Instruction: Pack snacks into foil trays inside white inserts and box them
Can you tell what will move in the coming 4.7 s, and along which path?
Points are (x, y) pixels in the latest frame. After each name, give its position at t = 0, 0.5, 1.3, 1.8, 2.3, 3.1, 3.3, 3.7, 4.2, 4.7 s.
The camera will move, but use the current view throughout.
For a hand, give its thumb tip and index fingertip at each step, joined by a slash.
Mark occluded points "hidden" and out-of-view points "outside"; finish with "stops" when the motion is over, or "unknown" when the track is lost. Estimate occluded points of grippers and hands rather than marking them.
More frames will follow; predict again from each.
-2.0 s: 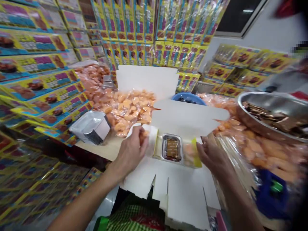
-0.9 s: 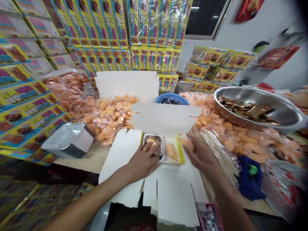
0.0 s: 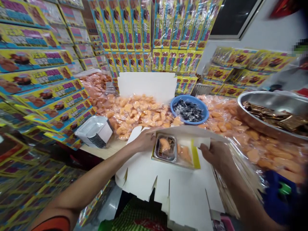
yellow printed snack box: (177, 148) (177, 160) (178, 140) (177, 140) (178, 141) (184, 141) (195, 151) (193, 152) (192, 151) (188, 151)
left hand: (157, 138)/(164, 135) (155, 169)/(166, 150) (165, 137)/(161, 133) (160, 129)/(158, 124) (155, 129)/(157, 133) (180, 144)/(189, 138) (183, 151)/(193, 147) (192, 154)/(193, 152) (194, 156)/(192, 157) (194, 159)/(199, 156)
right hand: (202, 144)/(201, 146) (195, 172)/(192, 150) (206, 131)/(208, 139) (201, 147)/(198, 138) (199, 146)/(196, 136) (215, 149)/(206, 139) (283, 194)/(274, 189) (292, 206)/(288, 209) (260, 196)/(256, 198) (203, 157)/(208, 146)

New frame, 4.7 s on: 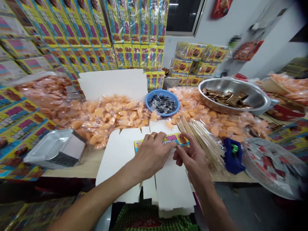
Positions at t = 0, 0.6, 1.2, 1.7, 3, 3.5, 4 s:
left hand: (170, 149)/(174, 144) (175, 143)/(172, 140) (168, 148)/(172, 140) (148, 150)/(149, 148) unknown
right hand: (176, 144)/(181, 133) (242, 162)/(238, 162) (237, 171)/(239, 173) unknown

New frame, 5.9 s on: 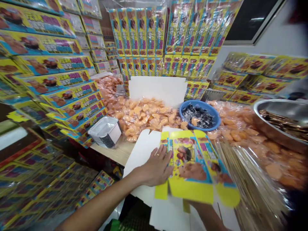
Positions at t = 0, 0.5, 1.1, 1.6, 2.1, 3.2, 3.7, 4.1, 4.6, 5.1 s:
yellow printed snack box: (195, 166) (197, 175) (178, 161) (171, 152) (172, 138) hidden (196, 132) (198, 166) (183, 165) (190, 144)
left hand: (177, 169)/(173, 153) (186, 216)/(174, 162) (163, 183)/(162, 152) (158, 173)/(159, 146) (161, 148)/(156, 142) unknown

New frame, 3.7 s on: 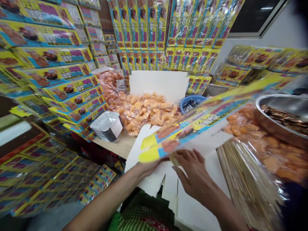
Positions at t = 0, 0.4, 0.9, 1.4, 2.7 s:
yellow printed snack box: (197, 125) (198, 158) (184, 157) (190, 138) (210, 138)
left hand: (173, 151)/(172, 144) (152, 128)/(157, 127) (158, 150)/(157, 151) (158, 161)/(164, 147) (172, 153)/(166, 146)
right hand: (182, 163)/(175, 159) (211, 173)/(212, 179) (193, 174)/(187, 163) (188, 151)/(188, 157) (179, 159)/(171, 158)

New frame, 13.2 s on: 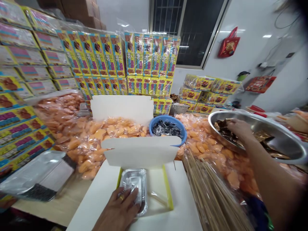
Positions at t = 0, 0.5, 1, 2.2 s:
gold foil sachet: (230, 125) hidden hidden (133, 189)
left hand: (133, 215)/(139, 207) (136, 216)/(139, 208) (137, 212)/(147, 202) (101, 186)/(104, 166)

